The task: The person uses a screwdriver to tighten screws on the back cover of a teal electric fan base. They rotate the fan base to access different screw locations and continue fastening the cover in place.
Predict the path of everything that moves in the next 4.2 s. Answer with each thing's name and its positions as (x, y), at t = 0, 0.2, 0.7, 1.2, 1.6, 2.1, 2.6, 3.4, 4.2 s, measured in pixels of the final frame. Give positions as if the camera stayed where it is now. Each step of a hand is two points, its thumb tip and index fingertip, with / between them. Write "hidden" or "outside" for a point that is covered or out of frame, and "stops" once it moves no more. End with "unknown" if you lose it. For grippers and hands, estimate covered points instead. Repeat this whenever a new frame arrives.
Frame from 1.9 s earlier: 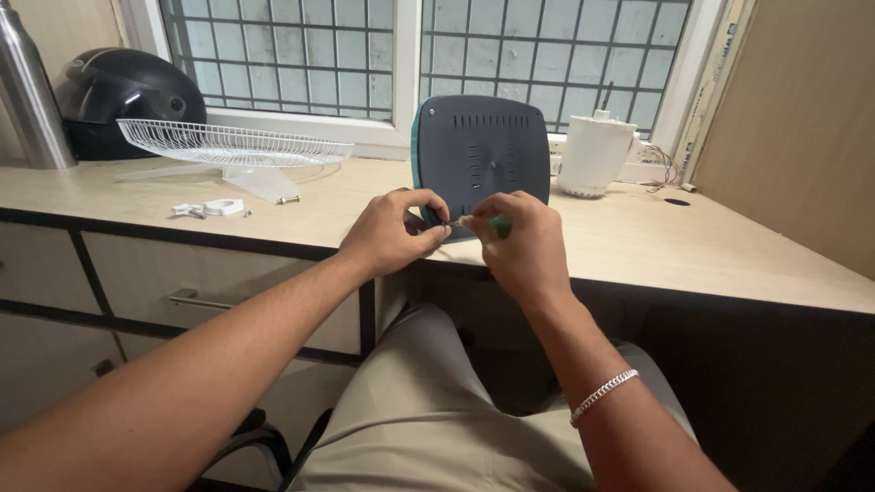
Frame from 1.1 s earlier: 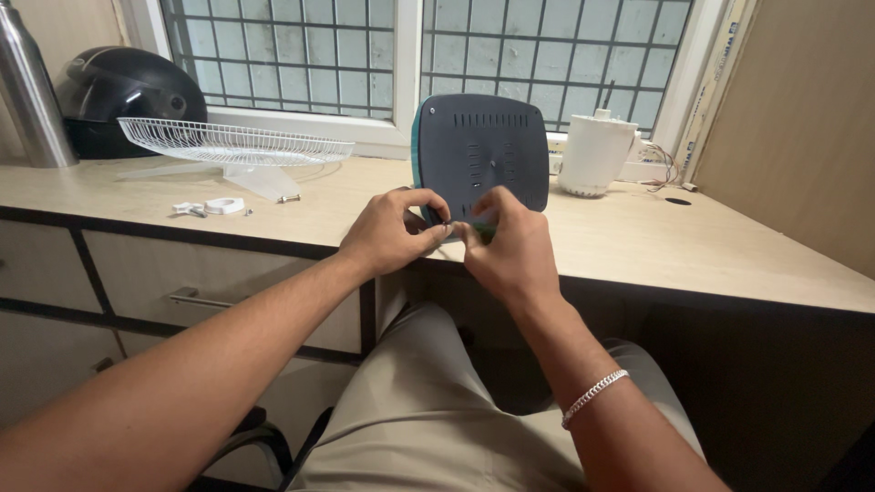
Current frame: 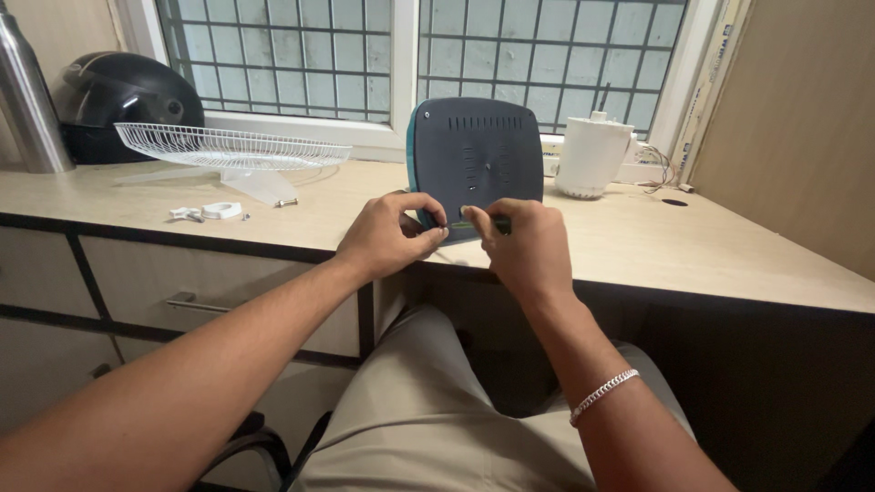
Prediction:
left hand: (441, 235)/(440, 227) (442, 234)/(439, 226) (442, 237)/(441, 225) (437, 237)/(439, 224) (432, 236)/(443, 223) (432, 233)/(444, 201) (433, 233)/(439, 186) stops

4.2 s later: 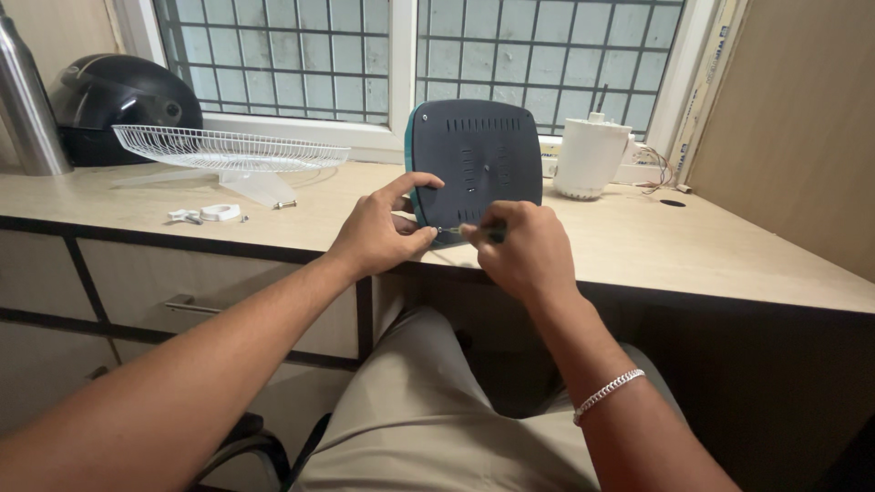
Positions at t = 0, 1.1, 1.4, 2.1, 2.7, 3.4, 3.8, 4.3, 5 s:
teal fan base with dark cover: (474, 167) (476, 167) (474, 168) (473, 167) (473, 167) (471, 165) (460, 163) stops
green screwdriver: (477, 232) (476, 232) (476, 234) (474, 233) (475, 232) (473, 231) (553, 207) (588, 200) (566, 199)
small silver screw: (439, 230) (441, 230) (442, 233) (442, 232) (440, 232) (439, 230) (394, 211) stops
left hand: (432, 233)/(438, 185) (435, 234)/(441, 185) (435, 235)/(441, 187) (438, 236)/(440, 191) (434, 236)/(438, 191) (434, 232)/(436, 192) (398, 216)/(402, 177) (403, 213)/(389, 180) (389, 210)/(388, 188)
right hand: (464, 229)/(481, 228) (466, 238)/(467, 229) (464, 231)/(470, 227) (474, 218)/(481, 234) (460, 225)/(471, 221) (469, 225)/(476, 240) (529, 188)/(537, 210) (561, 208)/(558, 211) (548, 214)/(548, 205)

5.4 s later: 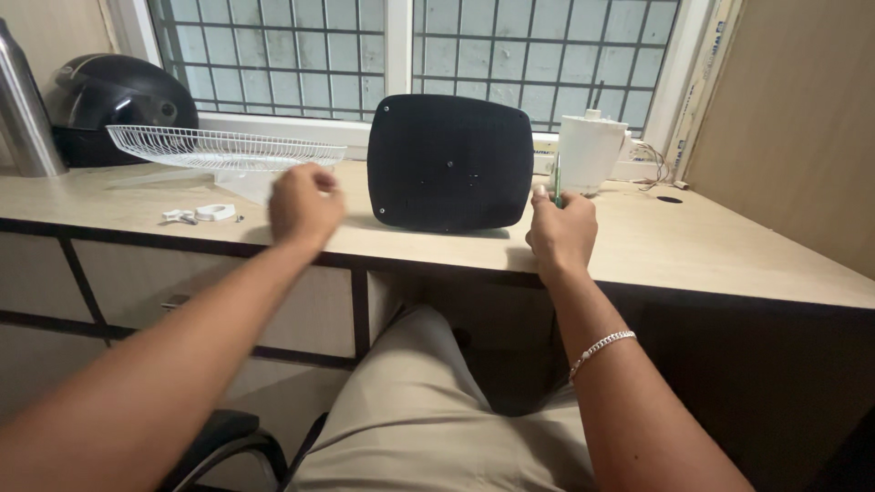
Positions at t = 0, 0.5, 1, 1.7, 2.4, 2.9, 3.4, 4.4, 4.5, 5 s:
teal fan base with dark cover: (450, 163) (450, 163) (450, 163) (450, 163) (450, 163) (450, 163) (450, 163) (425, 148) (429, 143) (415, 137)
green screwdriver: (558, 187) (554, 188) (555, 187) (554, 188) (552, 189) (488, 200) (498, 195) (513, 197) (505, 200) (476, 198)
small silver screw: (237, 221) hidden hidden hidden (296, 186) (457, 202) (466, 203) hidden hidden hidden
left hand: (331, 190)/(334, 185) (256, 218)/(235, 206) (254, 222)/(240, 215) (254, 214)/(248, 213) (298, 192)/(299, 182) (455, 204)/(445, 196) (463, 207)/(447, 200) (395, 196)/(339, 149) (397, 185)/(342, 152) (419, 208)/(402, 184)
right hand: (540, 187)/(534, 207) (533, 185)/(530, 208) (535, 186)/(531, 209) (533, 186)/(528, 209) (531, 188)/(529, 212) (461, 208)/(468, 212) (469, 205)/(474, 211) (488, 209)/(494, 219) (481, 212)/(488, 222) (454, 207)/(456, 214)

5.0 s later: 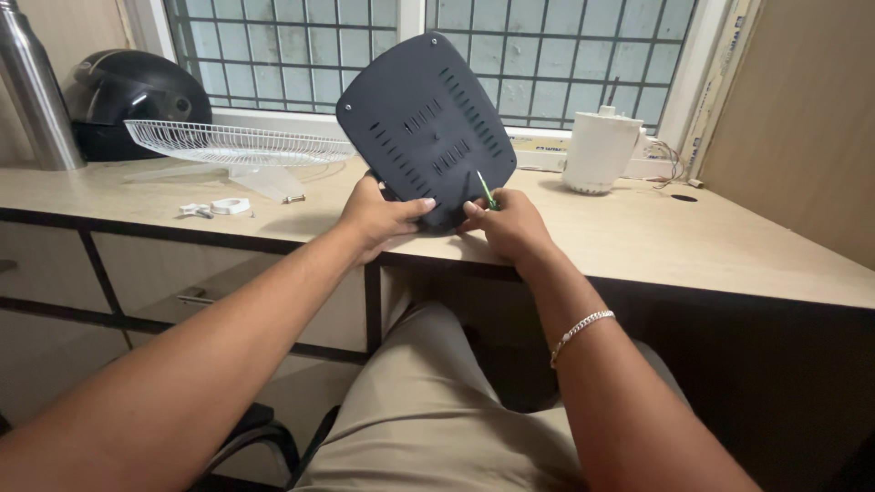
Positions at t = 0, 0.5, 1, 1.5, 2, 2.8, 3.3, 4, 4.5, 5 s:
teal fan base with dark cover: (428, 133) (436, 135) (440, 136) (442, 135) (442, 134) (446, 136) (439, 135) stops
green screwdriver: (488, 194) (494, 194) (480, 200) (466, 219) (465, 216) (462, 213) (482, 207) (477, 227) stops
left hand: (430, 203)/(414, 180) (437, 208)/(420, 181) (439, 218)/(423, 183) (438, 219)/(419, 184) (440, 220)/(422, 183) (443, 221)/(421, 176) (440, 218)/(421, 183) stops
right hand: (465, 203)/(468, 210) (476, 210)/(486, 216) (466, 213)/(481, 220) (456, 236)/(466, 224) (454, 236)/(460, 222) (455, 235)/(469, 222) (465, 215)/(475, 215) (475, 220)/(484, 226) (474, 222)/(482, 229) (466, 224)/(481, 225)

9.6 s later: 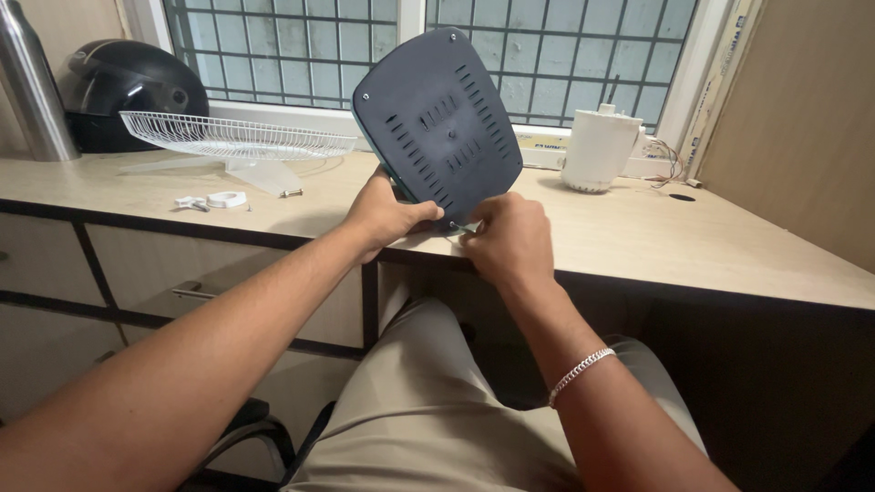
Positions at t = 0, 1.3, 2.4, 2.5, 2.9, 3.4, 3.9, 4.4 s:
left hand: (436, 212)/(417, 178) (436, 211)/(426, 186) stops

